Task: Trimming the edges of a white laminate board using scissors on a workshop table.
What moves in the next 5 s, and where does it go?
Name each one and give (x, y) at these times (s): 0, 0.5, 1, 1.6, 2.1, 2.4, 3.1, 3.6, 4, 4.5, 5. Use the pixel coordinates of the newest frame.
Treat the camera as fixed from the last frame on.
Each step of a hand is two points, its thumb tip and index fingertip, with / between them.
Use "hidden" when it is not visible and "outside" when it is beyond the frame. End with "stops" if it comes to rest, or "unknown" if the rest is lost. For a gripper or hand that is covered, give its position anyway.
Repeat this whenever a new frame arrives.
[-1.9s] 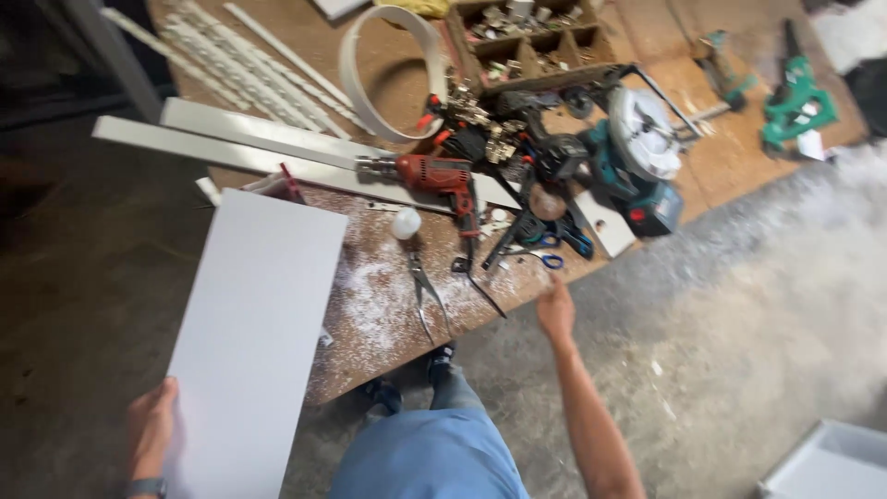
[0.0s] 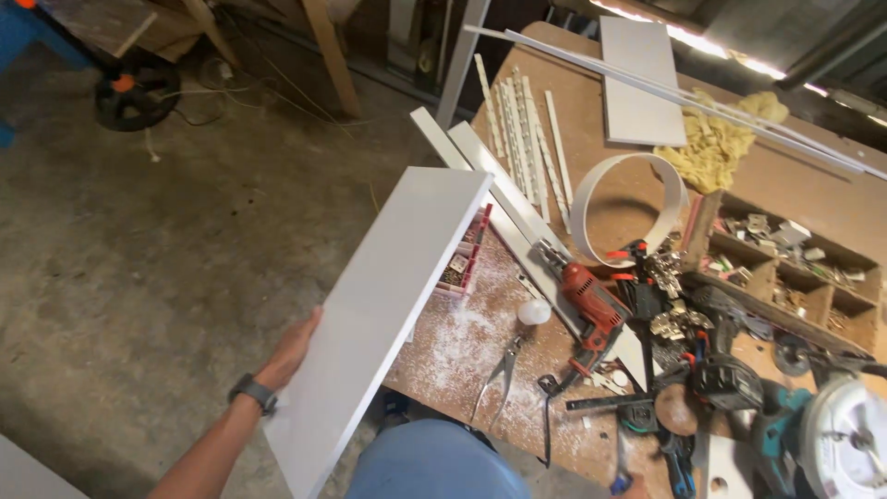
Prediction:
white laminate board: (371, 316) (380, 340) (401, 352) (408, 377) (393, 392) (387, 394) (391, 411) (329, 355) (294, 364) (281, 357) (292, 342)
blue-handled scissors: (621, 469) (543, 407) (533, 311) (536, 342) (531, 367) (538, 377) (539, 372) (525, 343) (505, 346) (532, 339) (529, 366)
left hand: (316, 310)/(333, 321) (315, 326)/(330, 348) (325, 363)/(338, 389) (324, 387)/(336, 407) (309, 396)/(319, 417) (305, 395)/(305, 425) (305, 402)/(310, 430) (251, 331)/(241, 327) (237, 354)/(190, 370) (228, 367)/(180, 371) (226, 344)/(185, 363)
right hand: (602, 490)/(614, 463) (520, 427)/(540, 382) (513, 329)/(547, 278) (523, 368)/(538, 304) (547, 395)/(542, 347) (555, 403)/(547, 359) (528, 378)/(540, 355) (503, 348)/(498, 322) (485, 355)/(480, 317) (515, 355)/(512, 315) (517, 357)/(537, 337)

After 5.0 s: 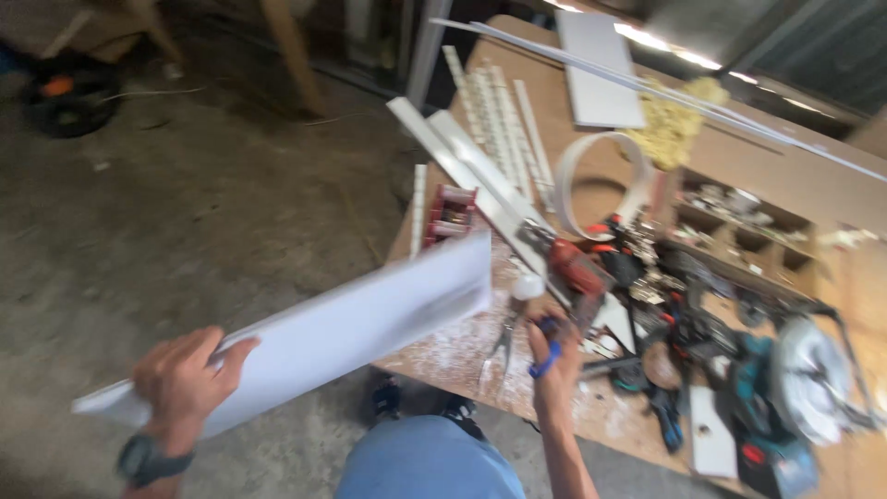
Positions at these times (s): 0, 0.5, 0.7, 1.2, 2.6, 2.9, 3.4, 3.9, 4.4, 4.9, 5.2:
white laminate board: (319, 333) (172, 214) (99, 233) (110, 296) (274, 207) (300, 231) (219, 243) (203, 268) (177, 260) (223, 118) (276, 97)
blue-handled scissors: (546, 337) (451, 378) (440, 377) (414, 361) (432, 375) (429, 384) (423, 374) (418, 364) (424, 359) (462, 314) (479, 306)
left hand: (254, 338)/(214, 360) (198, 288)/(217, 282) (194, 329)/(211, 324) (177, 375)/(180, 343) (278, 338)/(263, 333) (305, 342)/(292, 339) (262, 359)/(267, 370) (252, 366)/(245, 350) (217, 358)/(202, 347) (261, 262)/(261, 257) (304, 241)/(299, 211)
right hand: (535, 330)/(549, 311) (440, 402)/(435, 370) (427, 393)/(423, 376) (400, 361)/(395, 366) (420, 372)/(427, 392) (422, 383)/(414, 397) (417, 374)/(407, 386) (411, 363)/(400, 374) (410, 364)/(406, 373) (448, 331)/(443, 322) (464, 308)/(462, 299)

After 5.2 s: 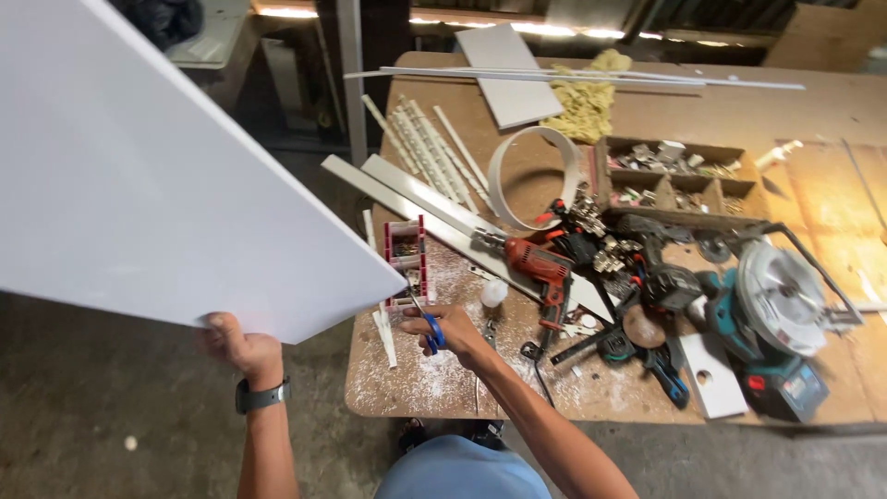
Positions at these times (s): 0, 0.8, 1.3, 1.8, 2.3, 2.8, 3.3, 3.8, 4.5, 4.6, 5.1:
white laminate board: (159, 194) (237, 166) (258, 159) (270, 178) (215, 230) (271, 245) (299, 275) (308, 257) (302, 232) (291, 247) (269, 248)
blue-handled scissors: (425, 319) (446, 313) (460, 308) (454, 310) (478, 353) (455, 332) (438, 319) (429, 265) (448, 231) (448, 232) (451, 245)
left hand: (222, 310)/(220, 284) (250, 269)/(249, 252) (265, 255)/(269, 231) (264, 255)/(271, 232) (226, 282)/(223, 252) (271, 277)/(276, 274) (308, 282)/(298, 292) (339, 256)/(319, 263) (419, 227)/(402, 211) (422, 229)/(404, 217) (427, 239)/(408, 225)
right hand: (408, 324)/(411, 317) (439, 328)/(427, 310) (454, 323)/(441, 308) (446, 326)/(435, 314) (465, 366)/(471, 347) (436, 345)/(440, 324) (417, 323)/(434, 280) (412, 279)/(425, 253) (427, 240)/(438, 228) (429, 240)/(440, 228) (430, 251)/(445, 239)

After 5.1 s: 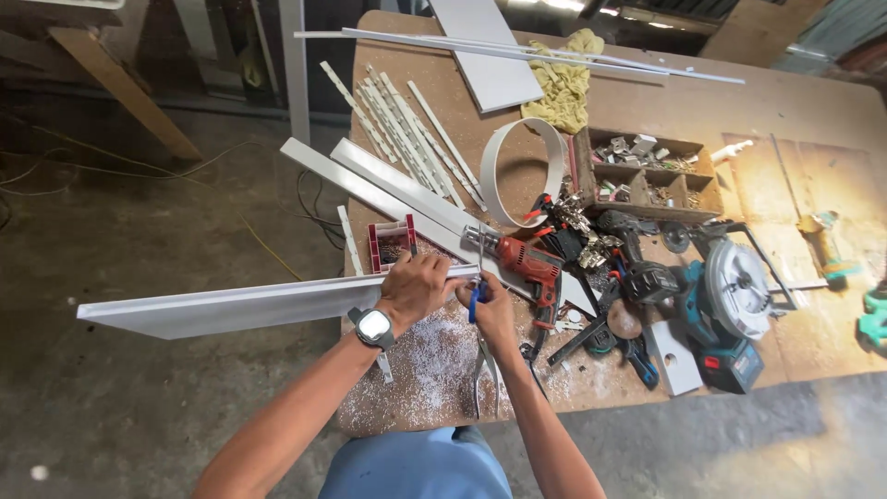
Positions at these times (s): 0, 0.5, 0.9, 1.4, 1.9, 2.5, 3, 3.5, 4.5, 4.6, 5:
white laminate board: (277, 302) (272, 305) (265, 299) (265, 296) (266, 294) (270, 291) (275, 289) (285, 286) (316, 303) (316, 304) (338, 286)
blue-handled scissors: (478, 283) (492, 317) (487, 309) (487, 314) (494, 313) (491, 310) (518, 317) (507, 372) (504, 366) stops
left hand: (462, 284)/(438, 267) (464, 286)/(438, 274) (464, 289)/(439, 277) (465, 286)/(437, 279) (468, 284)/(441, 277) (468, 285)/(441, 278) (469, 289)/(442, 279) (448, 274)/(485, 261) (451, 299)/(484, 278) (449, 308)/(490, 284) (173, 302)/(127, 293)
right hand: (458, 292)/(467, 274) (469, 331)/(505, 294) (458, 322)/(499, 286) (461, 319)/(497, 296) (491, 327)/(505, 291) (464, 313)/(501, 288) (495, 326)/(519, 317) (492, 375)/(534, 365) (456, 327)/(490, 280) (452, 319)/(470, 286) (469, 307)/(472, 293)

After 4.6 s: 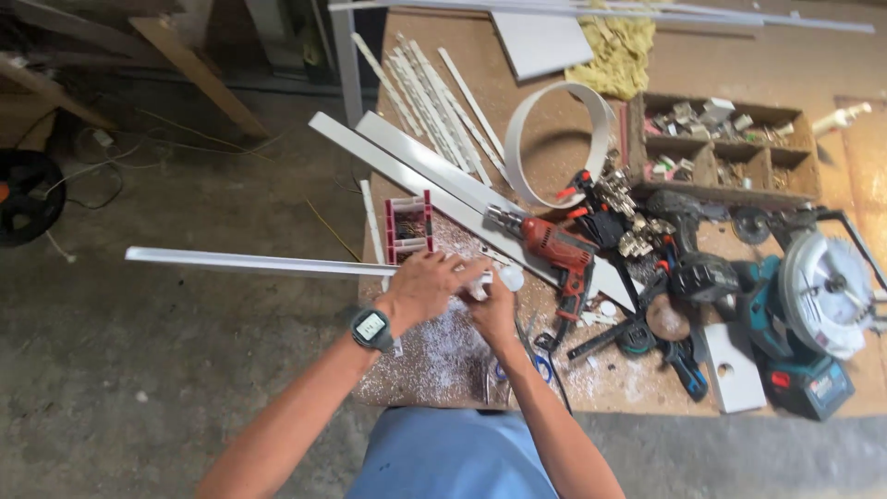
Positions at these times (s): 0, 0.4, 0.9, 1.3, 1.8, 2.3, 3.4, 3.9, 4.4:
white laminate board: (305, 266) (336, 251) (329, 263) (408, 283) (410, 267) (409, 258) (423, 245) (387, 237) (414, 246)
long white hinge strip: (377, 247) (377, 247) (377, 247) hidden hidden hidden (363, 243) (389, 271) (446, 316)
left hand: (443, 280)/(489, 258) (173, 254)/(144, 244) (128, 211)/(160, 197) (308, 163)/(312, 171) (414, 149)/(420, 144) (331, 252)/(323, 237) (364, 237)/(360, 237) (377, 291)/(391, 286) (430, 323)/(449, 327)
right hand: (451, 292)/(471, 259) (471, 281)/(476, 267) (486, 307)/(501, 303) (523, 353)/(525, 350) (473, 385)/(459, 379) (462, 376)/(443, 371) (458, 369)/(444, 376) (424, 294)/(427, 279) (442, 285)/(445, 279)

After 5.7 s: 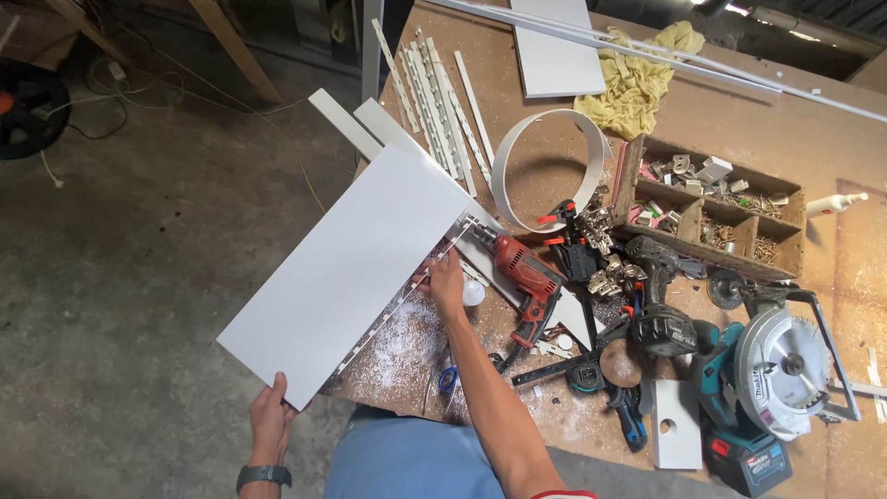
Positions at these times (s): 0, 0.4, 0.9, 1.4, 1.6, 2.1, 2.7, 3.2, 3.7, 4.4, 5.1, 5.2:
long white hinge strip: (405, 295) (404, 286) (412, 295) (418, 306) (422, 297) (420, 296) (418, 284) (418, 282) (401, 288) (401, 290) (393, 298) (391, 298)
left hand: (278, 377)/(290, 378) (270, 382)/(273, 380) (275, 385)/(268, 378) (279, 392)/(263, 380) (285, 391)/(267, 380) (289, 383)/(274, 373) (288, 381)/(271, 369) (289, 382)/(270, 365) (286, 379)/(266, 366) (282, 380)/(263, 366) (264, 369)/(247, 360) (262, 369)/(247, 361)
right hand: (433, 261)/(451, 246) (432, 248)/(453, 231) (435, 248)/(440, 239) (433, 260)/(450, 241) (436, 255)/(452, 234) (435, 256)/(456, 237) (440, 242)/(452, 226) (436, 241)/(451, 227) (428, 249)/(447, 226) (421, 257)/(447, 236) (442, 230)/(472, 213) (441, 232)/(468, 214)

